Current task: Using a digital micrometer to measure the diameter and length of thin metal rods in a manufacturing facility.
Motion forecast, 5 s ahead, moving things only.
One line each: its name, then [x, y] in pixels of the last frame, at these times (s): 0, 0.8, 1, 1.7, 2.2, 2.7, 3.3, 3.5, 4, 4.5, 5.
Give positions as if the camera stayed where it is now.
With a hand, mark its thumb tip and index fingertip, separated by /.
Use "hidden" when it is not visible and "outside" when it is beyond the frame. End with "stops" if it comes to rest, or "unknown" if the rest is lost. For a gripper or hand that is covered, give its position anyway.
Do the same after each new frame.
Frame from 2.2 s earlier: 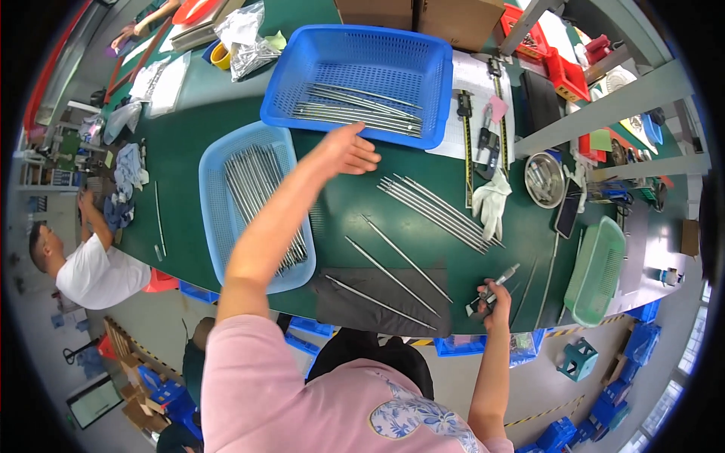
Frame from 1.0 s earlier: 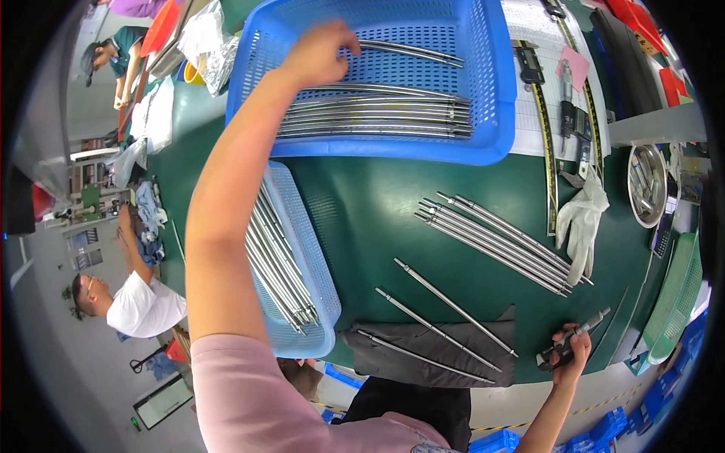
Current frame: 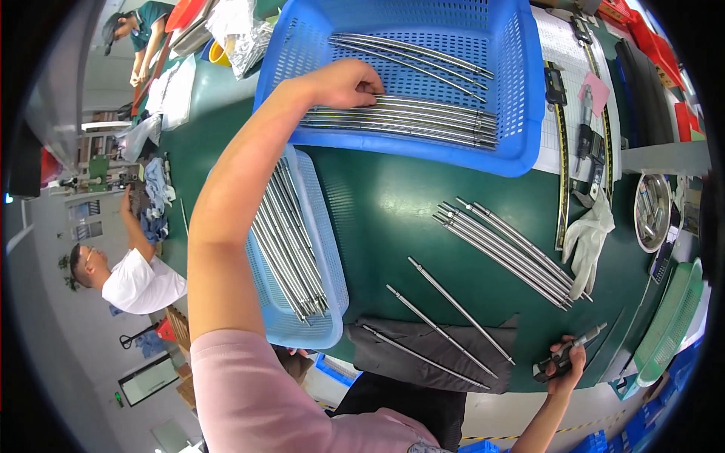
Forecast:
pair of steel rods: [399, 100] [406, 87] [406, 82] hidden hidden hidden hidden hidden hidden hidden hidden
pair of steel rods: hidden hidden hidden [406, 92] [417, 66] hidden hidden hidden hidden hidden hidden
pair of steel rods: hidden hidden hidden hidden hidden [404, 98] [411, 67] [413, 72] [413, 72] hidden hidden
pair of steel rods: hidden hidden hidden hidden hidden hidden hidden hidden [404, 109] [404, 93] [408, 90]
left hand: [370, 99]/[377, 93] [370, 87]/[375, 80] [368, 86]/[374, 79] [369, 95]/[371, 90] [380, 92]/[375, 81] [367, 104]/[367, 100] [381, 70]/[376, 59] [385, 99]/[383, 91] [377, 111]/[375, 105] [380, 97]/[380, 88] [384, 115]/[386, 110]

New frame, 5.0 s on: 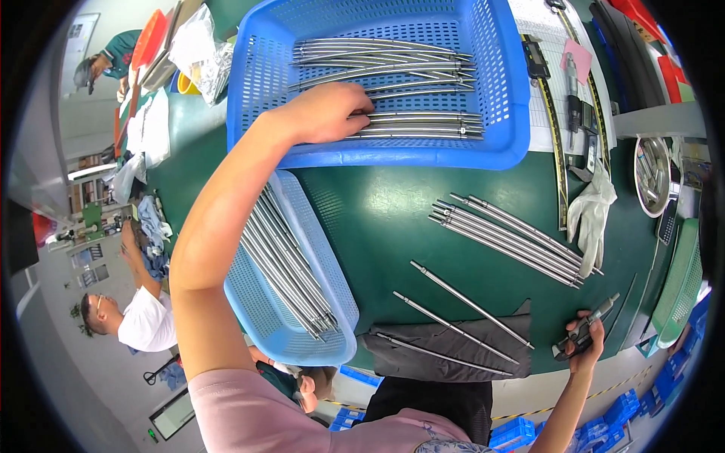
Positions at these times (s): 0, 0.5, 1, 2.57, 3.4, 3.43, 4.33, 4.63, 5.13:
pair of steel rods: [383, 116] [384, 99] [382, 74] hidden hidden hidden hidden hidden hidden
pair of steel rods: hidden hidden hidden [383, 116] [382, 70] [382, 69] hidden hidden hidden
pair of steel rods: hidden hidden hidden hidden hidden hidden [389, 94] [389, 79] [389, 79]
left hand: [362, 120]/[363, 114] [362, 105]/[359, 95] [362, 84]/[358, 71] [355, 121]/[359, 114] [355, 88]/[353, 79] [356, 89]/[355, 80] [367, 103]/[369, 91] [363, 113]/[367, 106] [361, 130]/[365, 129]

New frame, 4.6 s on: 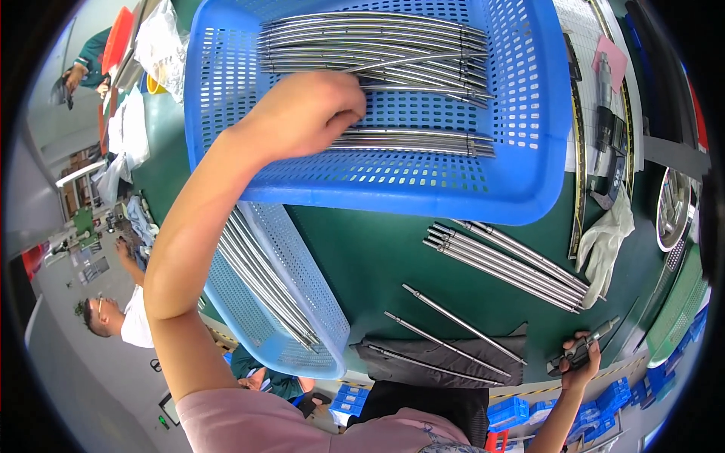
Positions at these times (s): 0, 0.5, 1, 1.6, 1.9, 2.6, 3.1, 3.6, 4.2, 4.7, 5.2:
digital micrometer: [580, 351] [580, 350] [580, 350] [580, 349] [576, 348] [575, 306] [567, 299] [595, 336] hidden outside outside
thin steel rod: hidden hidden hidden hidden [508, 293] [513, 230] [503, 241] [530, 340] outside outside outside
pair of steel rods: hidden [374, 130] [375, 93] hidden hidden hidden hidden hidden hidden hidden hidden
pair of steel rods: hidden hidden [377, 132] [388, 121] [404, 155] hidden hidden hidden hidden hidden hidden
left hand: [346, 112]/[351, 105] [346, 134]/[350, 130] [350, 105]/[351, 92] [362, 127]/[360, 114] [401, 116]/[386, 98] [513, 228]/[515, 227] [525, 232]/[511, 229] [542, 327]/[543, 325] outside outside outside
right hand: [597, 341]/[582, 332] [597, 340]/[581, 332] [597, 340]/[581, 331] [596, 341]/[581, 330] [591, 340]/[576, 327] [589, 292]/[572, 285] [582, 289]/[568, 283] [615, 330]/[594, 317] unknown

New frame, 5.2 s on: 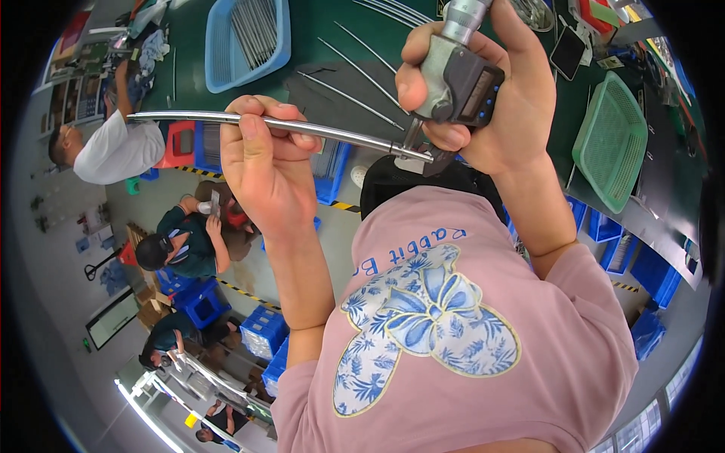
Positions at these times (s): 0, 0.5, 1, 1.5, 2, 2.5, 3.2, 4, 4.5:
digital micrometer: [455, 86] [443, 87] [436, 86] [439, 82] [429, 84] [425, 85] [435, 107] [436, 112] [432, 115]
thin steel rod: [285, 125] [279, 125] [277, 125] [281, 121] [280, 121] [280, 122] [281, 135] [284, 141] [284, 145]
left hand: [239, 120]/[256, 106] [237, 122]/[252, 107] [236, 121]/[250, 107] [238, 116]/[251, 103] [246, 119]/[256, 103] [245, 117]/[256, 99] [252, 128]/[265, 114] [244, 132]/[258, 115] [245, 133]/[259, 117]
right hand: [499, 5]/[414, 35] [483, 6]/[395, 42] [478, 2]/[391, 41] [477, 0]/[395, 38] outside/[385, 46] [455, 20]/[382, 59] [469, 29]/[392, 81] [472, 32]/[386, 87] [473, 32]/[383, 88]

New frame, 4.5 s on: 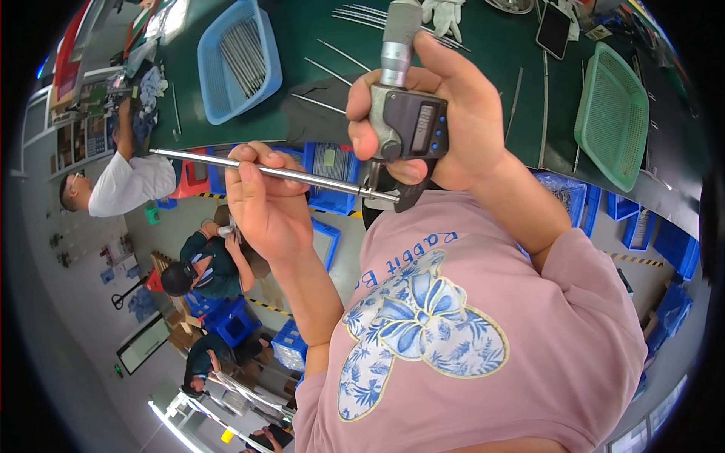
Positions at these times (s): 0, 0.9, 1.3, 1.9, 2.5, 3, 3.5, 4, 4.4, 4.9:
digital micrometer: [404, 125] [318, 107] [270, 289] [272, 334] [231, 341] [217, 342] [217, 350] [206, 340] [197, 344] [223, 390]
thin steel rod: [275, 172] [296, 251] [297, 362] [283, 398] [290, 405] [292, 407] [293, 409] [286, 410] stops
thin steel rod: hidden hidden hidden hidden hidden [219, 362] [219, 362] [226, 365] [222, 367] [222, 396]
left hand: [240, 166]/[250, 149] [311, 202]/[332, 191] [289, 330]/[295, 320] [290, 381]/[285, 373] [295, 399]/[296, 399] [295, 403]/[299, 403] [298, 405]/[302, 407] [233, 372]/[237, 368] [232, 371]/[235, 371] [226, 395]/[226, 398]
right hand: [431, 31]/[353, 107] [293, 108]/[288, 99] [255, 289]/[253, 290] [264, 336]/[269, 335] [226, 343]/[228, 340] [213, 343]/[215, 338] [215, 352]/[216, 346] [204, 342]/[206, 338] [196, 346]/[199, 343] [225, 390]/[226, 392]

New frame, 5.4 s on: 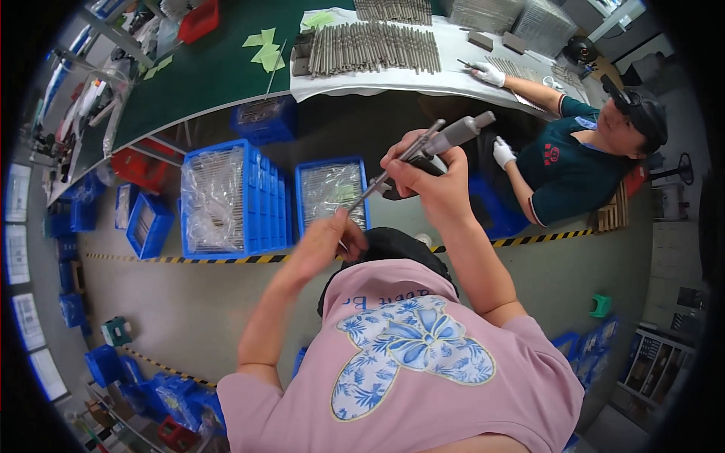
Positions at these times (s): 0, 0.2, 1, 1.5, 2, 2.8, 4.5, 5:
digital micrometer: [425, 156] [434, 175] [460, 238] [468, 246] [431, 249] [461, 254] [428, 248] [429, 246]
thin steel rod: [385, 176] [376, 192] [327, 227] [322, 242] [307, 241] [329, 254] [344, 247] [343, 245]
left hand: [344, 208]/[360, 241] [326, 187]/[363, 187] [331, 225]/[339, 220] [345, 253]/[346, 241] [345, 254]/[343, 243] [334, 256]/[336, 249] [333, 238]/[331, 243] [333, 239]/[333, 243]
right hand: [390, 168]/[401, 150] [392, 191]/[406, 166] [437, 249]/[435, 228] [525, 209]/[441, 223] [408, 281]/[403, 245] [517, 206]/[447, 237] [474, 189]/[401, 225] [468, 189]/[414, 219]

